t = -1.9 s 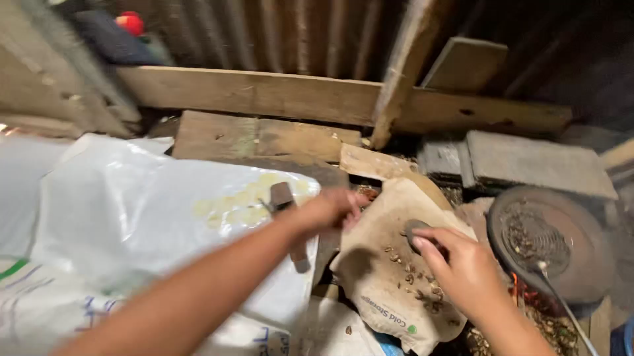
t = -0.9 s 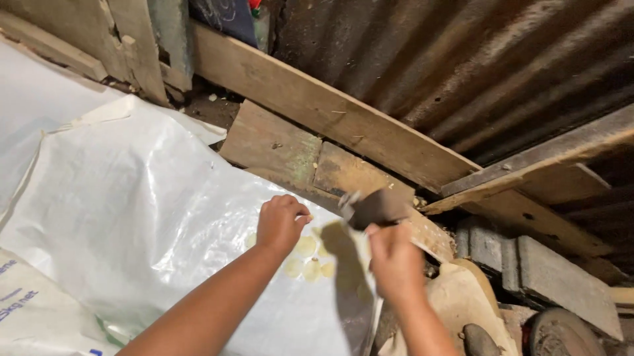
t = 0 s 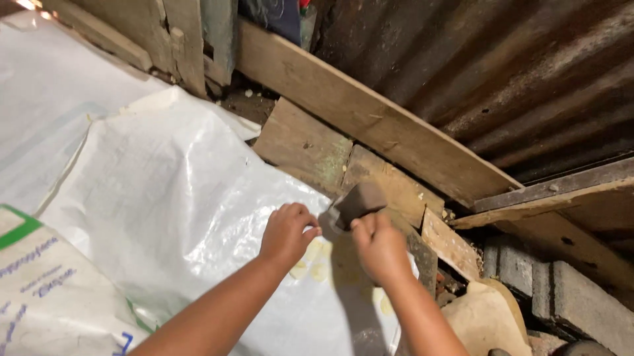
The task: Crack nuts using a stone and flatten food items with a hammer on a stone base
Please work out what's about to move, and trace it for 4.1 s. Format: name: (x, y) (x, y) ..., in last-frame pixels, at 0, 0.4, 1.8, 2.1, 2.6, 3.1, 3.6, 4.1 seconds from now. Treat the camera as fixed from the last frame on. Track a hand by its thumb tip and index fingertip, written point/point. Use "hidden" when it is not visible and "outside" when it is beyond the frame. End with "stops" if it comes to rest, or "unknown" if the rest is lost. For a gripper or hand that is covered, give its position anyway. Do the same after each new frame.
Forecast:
short iron hammer with wooden handle: (361, 208) (337, 227) (319, 210) (314, 207) (300, 215) (275, 225) (280, 214) (277, 247)
left hand: (319, 235)/(314, 229) (291, 226)/(291, 221) (276, 223)/(280, 208) (258, 221)/(258, 194) (250, 242)/(260, 228) (227, 235)/(231, 230) (242, 252)/(247, 234) (225, 245)/(220, 215)
right hand: (354, 227)/(371, 232) (333, 245)/(348, 246) (312, 230)/(332, 231) (306, 230)/(320, 234) (297, 236)/(318, 230) (275, 247)/(295, 241) (280, 236)/(299, 234) (276, 271)/(295, 262)

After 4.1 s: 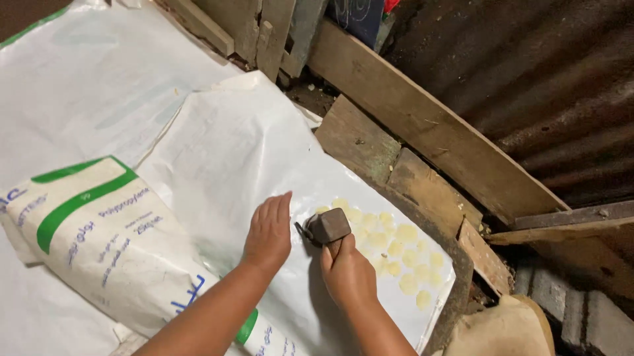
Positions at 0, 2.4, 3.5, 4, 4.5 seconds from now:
short iron hammer with wooden handle: (331, 230) (444, 286) stops
left hand: (285, 221)/(287, 194) outside outside outside outside
right hand: (327, 251)/(344, 247) outside outside outside outside

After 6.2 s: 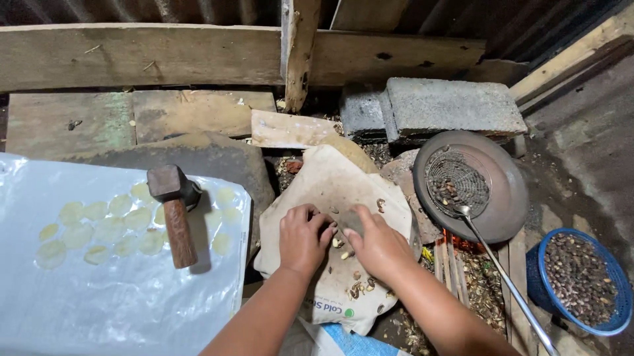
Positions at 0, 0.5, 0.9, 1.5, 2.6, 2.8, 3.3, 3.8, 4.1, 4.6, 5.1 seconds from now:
round grey stone: (350, 222) (344, 217) (334, 220) (341, 226) (353, 230) (353, 231) (353, 236) (334, 225) (344, 217) (336, 215) (340, 225)
left hand: (333, 231)/(328, 223) (318, 235)/(318, 224) (322, 237)/(315, 219) (317, 235)/(315, 230) (326, 230)/(334, 215) (328, 232)/(330, 213) (315, 229)/(313, 223) (315, 241)/(314, 237) (316, 228)/(311, 227) (299, 233)/(292, 209) (309, 234)/(297, 212)
right hand: (347, 234)/(348, 211) (341, 225)/(346, 203) (336, 229)/(343, 201) (340, 239)/(339, 215) (351, 238)/(357, 216) (351, 242)/(358, 219) (351, 237)/(355, 213) (336, 237)/(339, 208) (337, 227)/(343, 205) (334, 229)/(339, 205) (336, 236)/(339, 211)

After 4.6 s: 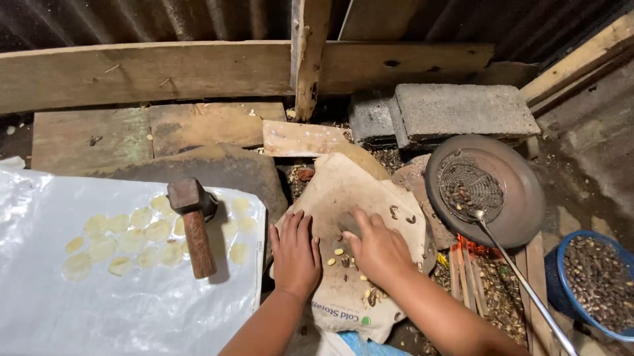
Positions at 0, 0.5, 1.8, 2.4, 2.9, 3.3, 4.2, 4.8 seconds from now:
round grey stone: (351, 223) (356, 233) (369, 215) stops
handful of pale nut kernels: (340, 256) (340, 256) hidden (384, 291) (334, 309) hidden hidden (379, 295)
left hand: (315, 241)/(307, 218) (324, 242)/(312, 221) (343, 249)/(338, 248) (362, 274)/(362, 280) (315, 272)/(331, 266) (320, 269)/(331, 279) (342, 252)/(343, 248) (350, 258)/(360, 261)
right hand: (350, 237)/(353, 214) (352, 245)/(354, 220) (368, 265)/(370, 263) (362, 273)/(362, 285) (381, 283)/(383, 294) (384, 295)/(378, 287) (367, 272)/(365, 263) (368, 274)/(355, 272)

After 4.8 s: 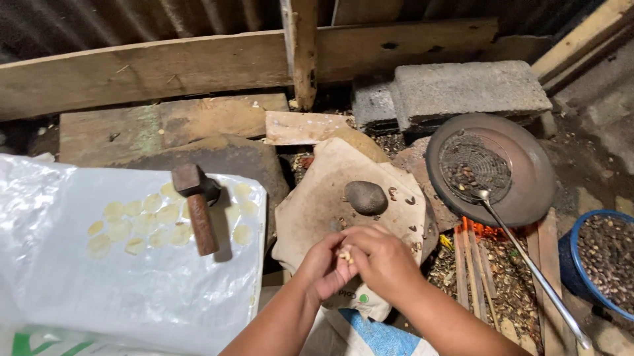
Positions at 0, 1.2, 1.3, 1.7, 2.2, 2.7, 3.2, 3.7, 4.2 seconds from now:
short iron hammer with wooden handle: (196, 199) (180, 185) (164, 168) (137, 178) (117, 163) (106, 177) (105, 173) (66, 162) (77, 182)
handful of pale nut kernels: (346, 255) (144, 186) (147, 183) hidden hidden hidden hidden hidden hidden
left hand: (344, 236)/(355, 238) (146, 185)/(148, 183) (150, 185)/(148, 183) (114, 199)/(115, 196) (125, 203)/(118, 203) (88, 213)/(89, 207) (76, 216)/(84, 205) (77, 200)/(71, 184) (73, 221)/(79, 215)
right hand: (355, 247)/(343, 246) (179, 197)/(202, 197) (164, 181)/(188, 184) (139, 191)/(165, 180) (120, 180)/(149, 171) (110, 192)/(141, 177) (106, 191)/(138, 179) (70, 179)/(100, 168) (83, 192)/(108, 181)

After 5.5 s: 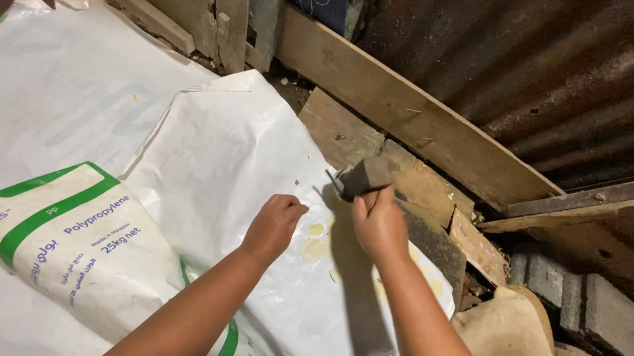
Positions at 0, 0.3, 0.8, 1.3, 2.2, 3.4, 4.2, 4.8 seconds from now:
short iron hammer with wooden handle: (366, 183) (362, 185) (324, 202) (334, 198) (295, 224) outside outside outside
left hand: (302, 219)/(305, 213) (309, 218)/(310, 197) (284, 223)/(289, 217) (293, 210)/(295, 205) (253, 232)/(268, 202) (334, 274)/(344, 241) outside outside
right hand: (356, 203)/(377, 200) (355, 200)/(371, 206) (326, 221)/(342, 221) (336, 211)/(361, 208) (306, 237)/(320, 233) outside/(403, 354) outside outside

